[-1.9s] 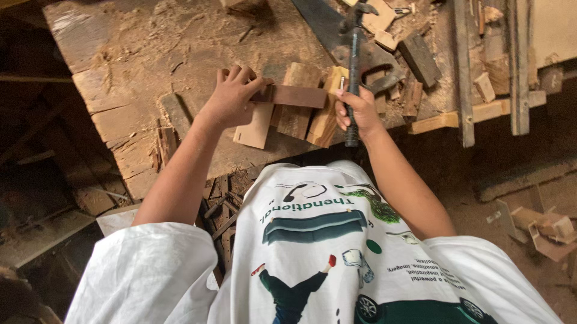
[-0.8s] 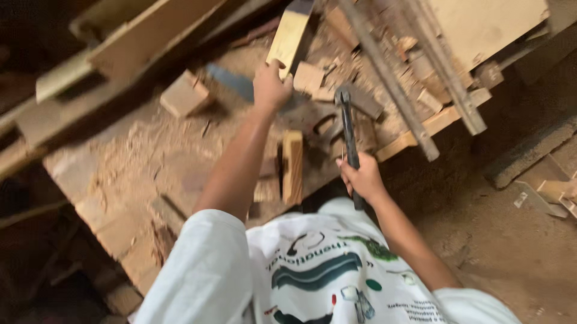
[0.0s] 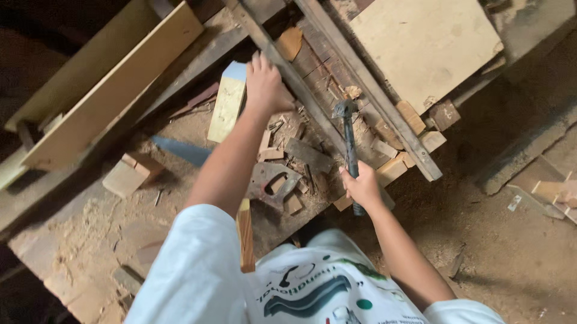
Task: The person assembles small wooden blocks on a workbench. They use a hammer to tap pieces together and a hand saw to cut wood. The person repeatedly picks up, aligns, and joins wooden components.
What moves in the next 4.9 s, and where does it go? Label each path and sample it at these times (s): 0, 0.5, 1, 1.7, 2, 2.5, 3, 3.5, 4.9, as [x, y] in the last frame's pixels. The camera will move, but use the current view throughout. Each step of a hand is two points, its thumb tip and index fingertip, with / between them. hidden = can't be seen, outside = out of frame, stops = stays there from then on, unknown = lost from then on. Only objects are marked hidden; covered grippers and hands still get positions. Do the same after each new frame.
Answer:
claw hammer with dark handle: [351, 151] [319, 143] [254, 122] [229, 174] stops
long dark brown wood strip: [151, 252] [151, 252] [151, 252] [123, 264] [60, 279] [103, 264] [104, 272] [132, 267] [158, 246]
thick yellow wood block with beveled end: [245, 236] [245, 236] [245, 236] [245, 236] [245, 236] [245, 236] [245, 236] [245, 236] [234, 223]
small tan wood block: hidden [219, 142] [166, 261] [157, 276] [160, 268] [154, 241] [155, 253] [154, 260] [154, 260]
flat pale wood piece: [219, 236] [219, 236] [219, 236] [219, 236] [219, 236] [188, 183] [169, 207] [134, 248] [134, 248]
left hand: [289, 109]/[269, 69] [219, 159]/[206, 132] [201, 260]/[167, 249] [183, 284]/[159, 248] [198, 261]/[144, 252] [188, 245]/[149, 226] [187, 257]/[149, 233] [166, 253]/[152, 242] [204, 239]/[201, 220]
right hand: [341, 169]/[346, 175] [323, 166]/[328, 165] [272, 144]/[279, 130] [187, 226]/[183, 206] [145, 229]/[155, 208] [180, 237]/[184, 224] [176, 245]/[174, 230] [184, 245]/[172, 226] [229, 238]/[243, 228]

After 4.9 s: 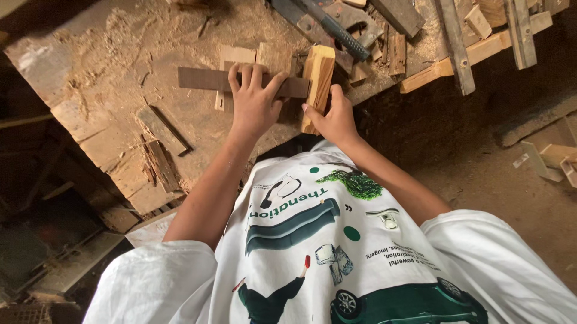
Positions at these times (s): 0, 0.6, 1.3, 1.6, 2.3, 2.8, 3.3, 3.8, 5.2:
long dark brown wood strip: [242, 82] [241, 86] [228, 86] stops
thick yellow wood block with beveled end: [316, 88] [317, 91] [306, 81] [299, 73] [314, 78] [313, 77] [303, 76] [308, 74] [317, 71]
rough brown wood block: [274, 72] [274, 72] [274, 72] [274, 72] [276, 86] [275, 84] [271, 81] [277, 70] [277, 70]
left hand: [278, 101]/[284, 73] [283, 105]/[287, 73] [254, 109]/[207, 100] [252, 108]/[217, 108] [275, 136]/[296, 53] [269, 128]/[298, 53] [270, 113]/[276, 44] [271, 98]/[277, 69] [282, 107]/[280, 104]
right hand: [305, 106]/[325, 98] [301, 113]/[323, 92] [293, 106]/[314, 89] [285, 101]/[308, 81] [306, 102]/[324, 80] [302, 104]/[322, 81] [295, 111]/[312, 75] [300, 104]/[313, 81] [320, 97]/[322, 85]

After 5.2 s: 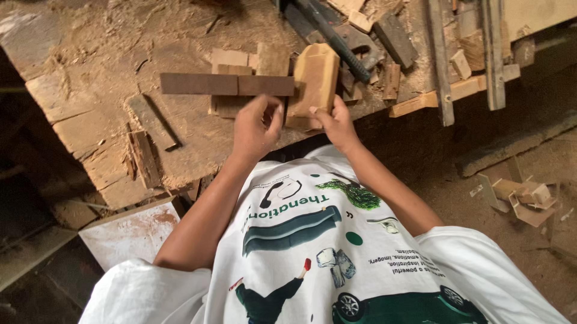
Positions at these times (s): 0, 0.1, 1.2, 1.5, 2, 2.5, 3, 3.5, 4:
claw hammer with dark handle: [332, 38] [332, 38] [332, 38] [332, 38] [332, 38] [332, 38] [333, 38] [353, 23] [283, 38]
long dark brown wood strip: [227, 85] [227, 85] [244, 68] [243, 73] [235, 79] stops
left hand: [280, 113]/[277, 110] [296, 125]/[285, 127] [263, 101]/[264, 59] [266, 93]/[264, 56] [287, 85]/[284, 78] [286, 78]/[282, 78] [280, 84]/[277, 86] [278, 82]/[276, 79] [282, 79]/[279, 78]
right hand: [314, 110]/[317, 99] [310, 110]/[315, 98] [377, 25]/[379, 21] [375, 8]/[378, 11] [301, 86]/[296, 78] [311, 80]/[312, 64] [347, 71]/[354, 45] [338, 67]/[349, 76] [291, 93]/[292, 70]

